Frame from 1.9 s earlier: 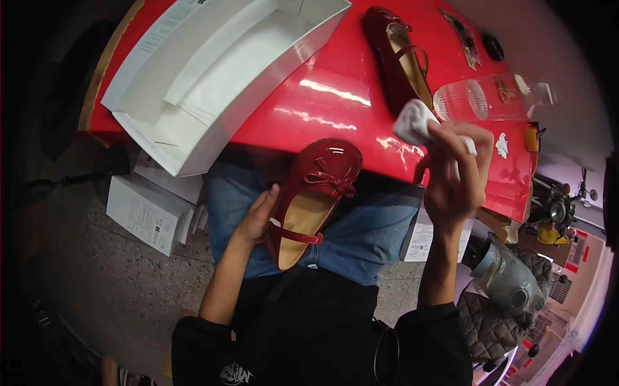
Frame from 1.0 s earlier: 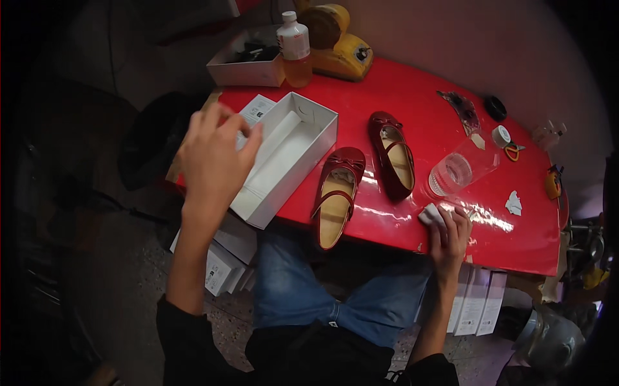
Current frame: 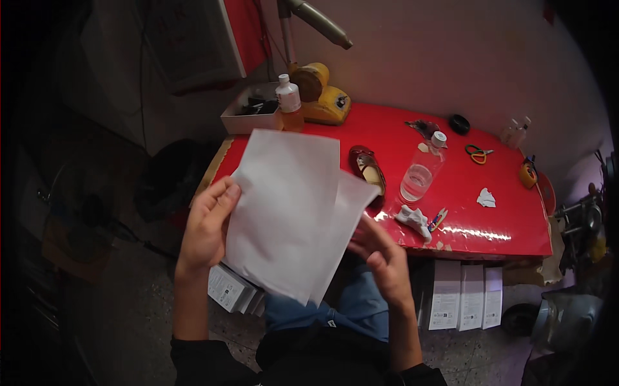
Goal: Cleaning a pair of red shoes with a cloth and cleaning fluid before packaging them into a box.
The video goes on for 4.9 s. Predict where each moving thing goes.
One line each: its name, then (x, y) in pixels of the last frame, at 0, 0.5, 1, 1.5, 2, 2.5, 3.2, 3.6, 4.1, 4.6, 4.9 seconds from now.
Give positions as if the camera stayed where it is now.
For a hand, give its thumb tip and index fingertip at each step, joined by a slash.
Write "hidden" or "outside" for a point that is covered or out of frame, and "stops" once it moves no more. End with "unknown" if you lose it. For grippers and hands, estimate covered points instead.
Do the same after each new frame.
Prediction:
red Mary Jane shoe with bow: (326, 204) (326, 204) (326, 204) (329, 212) (348, 291) (356, 278) (346, 284) (346, 263) (346, 237) (345, 212) (345, 206)
white fabric shoe bag: (288, 214) (326, 281) (330, 283) (323, 284) (318, 261) (324, 257) (337, 260) (330, 267) (360, 271) (340, 205) (339, 199)
left hand: (235, 183)/(248, 190) (290, 273)/(297, 271) (308, 288)/(313, 279) (306, 282)/(304, 264) (306, 305)/(323, 274) (326, 295)/(338, 260) (326, 295)/(335, 267) (313, 289)/(316, 256) (335, 281)/(343, 262) (287, 186)/(283, 187) (277, 184)/(273, 181)
right hand: (363, 254)/(360, 216) (340, 302)/(335, 292) (340, 294)/(352, 293) (344, 252)/(342, 237) (389, 334)/(391, 298) (376, 321)/(378, 292) (363, 316)/(352, 297) (337, 294)/(347, 265) (352, 261)/(347, 265) (352, 240)/(359, 238) (347, 239)/(355, 233)

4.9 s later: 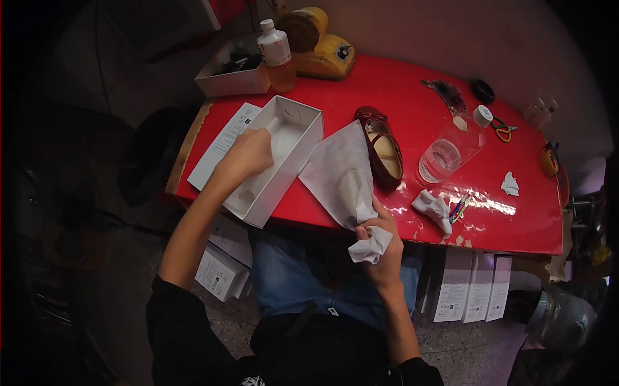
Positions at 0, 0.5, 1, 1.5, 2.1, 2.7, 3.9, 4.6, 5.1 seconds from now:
red Mary Jane shoe with bow: (381, 148) (381, 148) (381, 148) (381, 148) (381, 148) (382, 146) (387, 214) (349, 284) hidden
white fabric shoe bag: (344, 181) (367, 200) stops
white fabric shoe bag: hidden (343, 185) (358, 250) (409, 279) (343, 308) (334, 286) (331, 270) (319, 253) (324, 267)
left hand: (267, 159)/(262, 156) (292, 217)/(293, 215) (314, 239)/(305, 203) (337, 271)/(328, 246) (331, 315)/(324, 302) (288, 296)/(296, 275) (308, 271)/(308, 252) (313, 294)/(331, 254) (301, 289)/(306, 241)
right hand: (353, 232)/(363, 224) (347, 239)/(350, 212) (358, 281)/(367, 241) (424, 298)/(432, 261) (345, 324)/(356, 312) (404, 196)/(398, 174) (437, 307)/(460, 320) (373, 321)/(371, 293) (346, 293)/(354, 255)

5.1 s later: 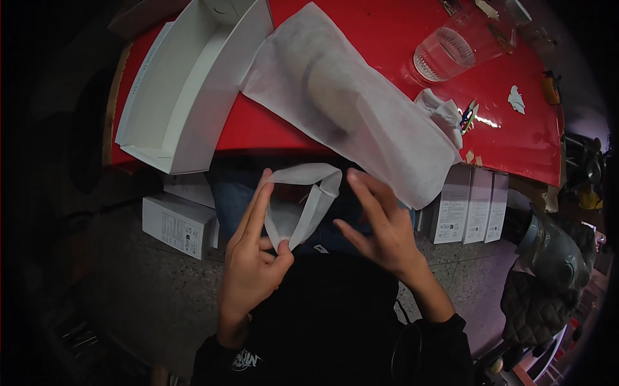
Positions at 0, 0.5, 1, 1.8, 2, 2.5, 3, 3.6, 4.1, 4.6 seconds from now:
white fabric shoe bag: (348, 106) (348, 106) (344, 125) (156, 76) (152, 73) (162, 94) (162, 94) (162, 94) (162, 94) hidden
white fabric shoe bag: (300, 203) (355, 246) (355, 253) (208, 36) (208, 48) (202, 55) (202, 55) (202, 55) (202, 55) hidden
white shoebox base: (198, 85) (198, 85) (198, 85) (198, 85) (198, 85) (200, 87) (196, 90) (256, 200) (256, 200) hidden
white printed shoebox lid: (141, 82) (141, 82) (141, 82) (141, 82) (141, 82) (141, 82) (144, 73) (168, 68) (245, 159) (225, 99)
left hand: (276, 241)/(267, 177) (323, 210)/(338, 154) (333, 162)/(308, 167) (151, 109)/(163, 82) (161, 131)/(164, 105) (200, 144)/(199, 116) (148, 119)/(138, 86) (136, 237)/(128, 193) (164, 112)/(158, 69) (182, 125)/(214, 65)
right hand: (335, 230)/(339, 182) (382, 238)/(369, 224) (348, 253)/(343, 239) outside (238, 6)/outside (223, 10)/outside (216, 189)/(220, 136) (316, 198)/outside (334, 137)/(246, 162) (318, 63)/(219, 58)

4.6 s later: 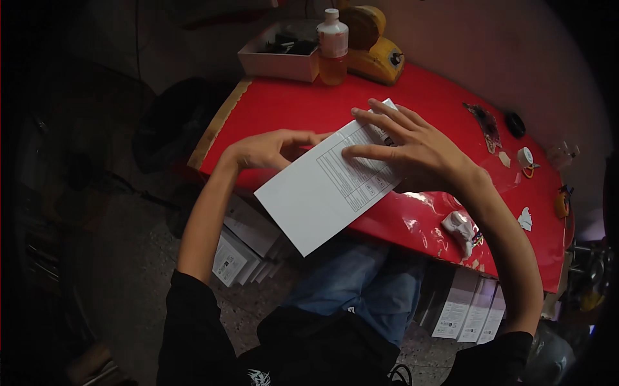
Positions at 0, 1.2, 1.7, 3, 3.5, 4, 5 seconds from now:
white shoebox base: hidden (315, 204) (344, 246) (382, 303) (380, 294) hidden hidden
white printed shoebox lid: (331, 179) (303, 179) (304, 180) (380, 303) (377, 293) hidden hidden
left hand: (301, 182)/(330, 150) (245, 180)/(236, 157) (218, 183)/(226, 169) (387, 312)/(390, 310) (387, 309)/(389, 309) (385, 313)/(389, 311) (390, 312)/(396, 310)
right hand: (395, 179)/(347, 155) (354, 214)/(322, 154) (351, 211)/(390, 178) (381, 318)/(380, 326) (368, 303)/(358, 300) (375, 289)/(375, 282) (384, 300)/(377, 301)

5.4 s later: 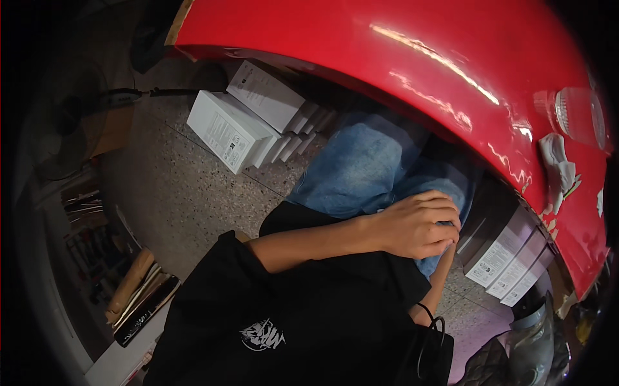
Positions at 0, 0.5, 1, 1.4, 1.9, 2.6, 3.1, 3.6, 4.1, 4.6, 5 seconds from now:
stack of white shoeboxes: (269, 96) (269, 96) (269, 96) (269, 96) (270, 100) (270, 104) (267, 101) (262, 109) (242, 111) (250, 125) (254, 127)
left hand: (446, 241)/(449, 238) (351, 102)/(360, 106) (355, 118)/(354, 114) (353, 128)/(349, 121) (353, 138)/(346, 127) (355, 145)/(341, 131) (342, 145)/(329, 145) (333, 178)/(326, 167) (331, 180)/(333, 184) (308, 148)/(316, 146) (301, 151)/(310, 147)
right hand: (445, 217)/(437, 217) (518, 154)/(499, 150) (344, 67)/(343, 14) (348, 73)/(369, 20) (347, 69)/(364, 10) (352, 55)/(371, 11) (355, 47)/(370, 10) (370, 44)/(380, 9) (355, 54)/(345, 22) (269, 136)/(257, 120) (283, 120)/(274, 96)

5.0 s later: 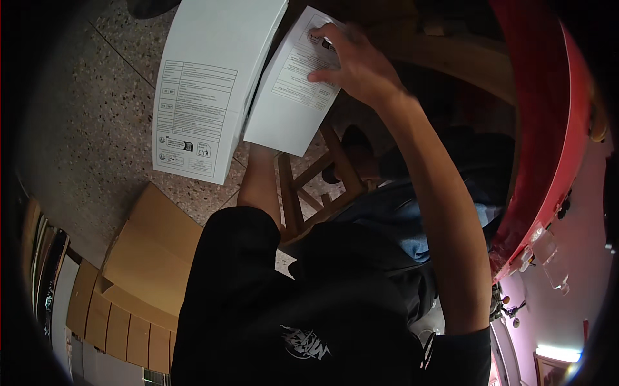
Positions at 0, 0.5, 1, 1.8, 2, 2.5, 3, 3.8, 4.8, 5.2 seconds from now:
stack of white shoeboxes: (295, 85) (304, 92) (301, 96) (346, 122) (355, 120) (342, 100) (371, 70) (335, 46) stops
stack of white shoeboxes: (208, 89) (208, 89) (208, 89) (208, 89) (208, 89) (208, 89) (208, 89) (212, 83) (231, 164) (307, 105)
left hand: (264, 101)/(277, 100) (261, 100)/(275, 98) (265, 101)/(280, 98) (279, 82)/(292, 87) (277, 86)/(290, 87) (268, 78)/(283, 73) (327, 47)/(339, 48) (256, 108)/(266, 103) (218, 82)/(231, 76) (257, 75)/(268, 70)
right hand: (315, 79)/(318, 35) (316, 83)/(321, 42) (328, 88)/(331, 45) (376, 129)/(415, 97) (383, 125)/(423, 103) (372, 121)/(413, 112) (389, 99)/(402, 113) (203, 134)/(193, 71) (257, 200)/(230, 166) (315, 160)/(327, 116)

